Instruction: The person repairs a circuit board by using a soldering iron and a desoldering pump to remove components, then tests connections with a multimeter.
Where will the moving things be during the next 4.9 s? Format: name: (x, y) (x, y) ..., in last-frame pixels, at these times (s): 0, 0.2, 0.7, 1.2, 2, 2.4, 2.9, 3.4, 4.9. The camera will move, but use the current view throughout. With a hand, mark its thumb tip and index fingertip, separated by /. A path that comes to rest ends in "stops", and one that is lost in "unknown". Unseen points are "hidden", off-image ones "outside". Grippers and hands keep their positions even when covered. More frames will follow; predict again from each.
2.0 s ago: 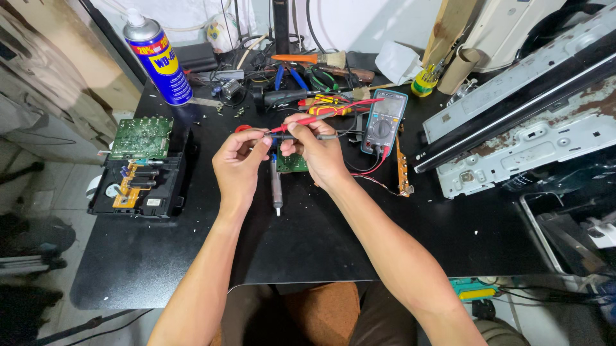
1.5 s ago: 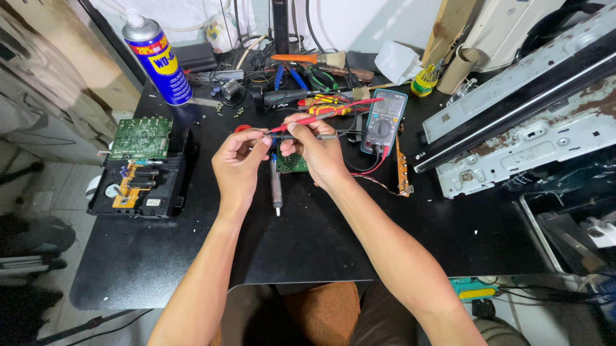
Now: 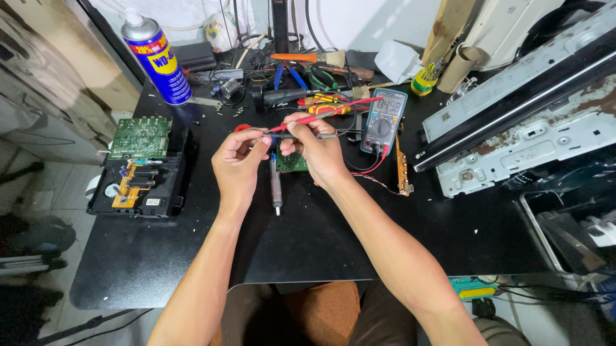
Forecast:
red multimeter probe: (302, 121) (303, 120) (267, 150) hidden hidden hidden hidden (224, 170) (224, 170)
black multimeter probe: (314, 136) (314, 136) (297, 150) (271, 200) (264, 233) stops
small black chip: (266, 134) (265, 134) (249, 119) (263, 125) (267, 131) (271, 134) (283, 120) (316, 108) (312, 27)
brown and green power circuit board: (295, 162) (295, 162) (295, 162) (295, 162) (295, 162) (295, 162) (295, 162) (307, 156) (254, 5)
left hand: (267, 140)/(262, 134) (266, 139)/(262, 133) (247, 126)/(243, 120) (262, 134)/(253, 126) (264, 137)/(255, 127) (265, 138)/(260, 128) (282, 148)/(279, 124) (309, 176)/(298, 133) (217, 27)/(285, 26)
right hand: (293, 123)/(288, 120) (293, 123)/(287, 120) (282, 142)/(270, 139) (258, 180)/(264, 145) (277, 143)/(282, 124) (280, 140)/(280, 132) (288, 133)/(289, 114) (320, 110)/(321, 103) (321, 30)/(321, 20)

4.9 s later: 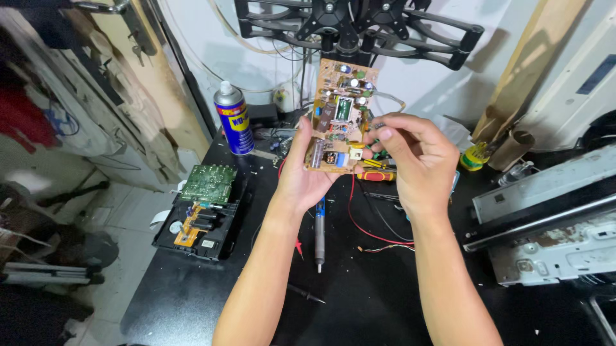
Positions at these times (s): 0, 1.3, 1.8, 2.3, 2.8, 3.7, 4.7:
small black chip: (377, 126) (396, 124) (399, 122) (398, 128) (380, 133) (370, 139) (362, 142)
brown and green power circuit board: (340, 117) (348, 126) (346, 129) (350, 130) (350, 129) (351, 130) (349, 125)
left hand: (299, 118)/(352, 120) (308, 114)/(368, 125) (304, 112)/(366, 125) (311, 116)/(369, 130) (313, 115)/(370, 126) (319, 117)/(374, 133) (324, 123)/(353, 107)
right hand: (384, 129)/(385, 121) (401, 130)/(403, 123) (406, 128)/(407, 121) (408, 126)/(401, 122) (391, 135)/(390, 123) (379, 144)/(380, 137) (372, 149)/(369, 136)

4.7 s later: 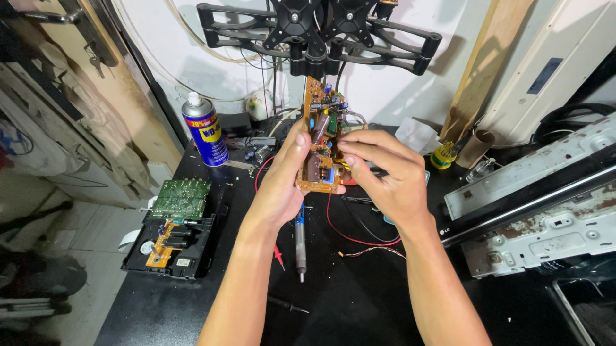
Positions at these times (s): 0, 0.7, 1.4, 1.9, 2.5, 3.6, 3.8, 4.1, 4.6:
left hand: (298, 133)/(326, 115) (298, 135)/(321, 119) (291, 132)/(320, 119) (297, 136)/(325, 125) (305, 145)/(325, 149) (274, 160)/(327, 142) (271, 164)/(328, 141) (275, 165)/(319, 142) (292, 183)/(326, 146)
right hand: (348, 156)/(344, 144) (342, 157)/(338, 145) (343, 157)/(338, 143) (357, 142)/(359, 120) (348, 148)/(354, 125) (335, 169)/(353, 133) (331, 169)/(356, 136) (327, 169)/(338, 158) (343, 164)/(360, 163)

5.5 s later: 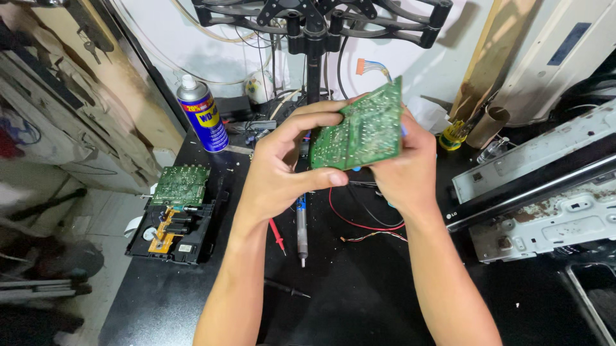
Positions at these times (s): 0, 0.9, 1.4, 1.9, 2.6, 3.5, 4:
brown and green power circuit board: (359, 130) (375, 144) (364, 113) (359, 109) (291, 106) (299, 115) (296, 115)
left hand: (341, 186)/(340, 123) (364, 190)/(348, 127) (341, 155)/(350, 122) (332, 144)/(347, 114) (266, 117)/(313, 101) (265, 110)/(333, 100) (262, 113)/(333, 99)
right hand: (355, 144)/(356, 113) (375, 125)/(368, 116) (373, 134)/(379, 121) (366, 131)/(367, 117) (364, 124)/(362, 115) (369, 123)/(366, 115) (367, 128)/(365, 122)

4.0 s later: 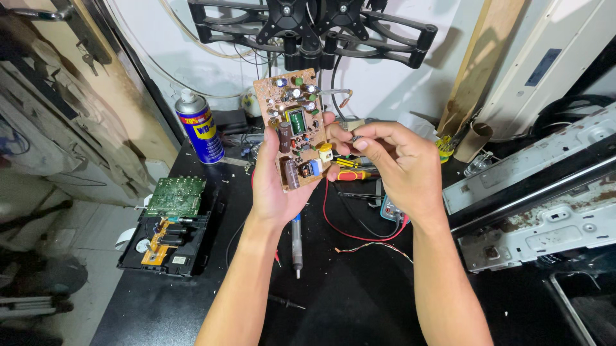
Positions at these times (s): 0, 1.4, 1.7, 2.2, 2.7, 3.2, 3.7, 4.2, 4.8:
small black chip: (354, 138) (343, 140) (340, 140) (338, 140) (337, 142) (330, 144) (327, 148) (358, 130) (389, 126)
brown and green power circuit board: (295, 128) (301, 127) (311, 130) (316, 130) (320, 132) (313, 130) (308, 130) (271, 125) (337, 175)
left hand: (262, 125)/(330, 113) (258, 126)/(321, 106) (271, 129)/(326, 108) (282, 135)/(334, 117) (288, 136)/(336, 126) (277, 140)/(328, 119) (272, 148)/(319, 121) (242, 138)/(307, 115) (346, 196)/(321, 160)
right hand: (362, 141)/(360, 135) (350, 147)/(355, 134) (346, 145)/(347, 132) (345, 145)/(350, 133) (343, 146)/(351, 134) (333, 148)/(344, 136) (334, 149)/(347, 141) (359, 137)/(364, 125) (392, 133)/(398, 121)

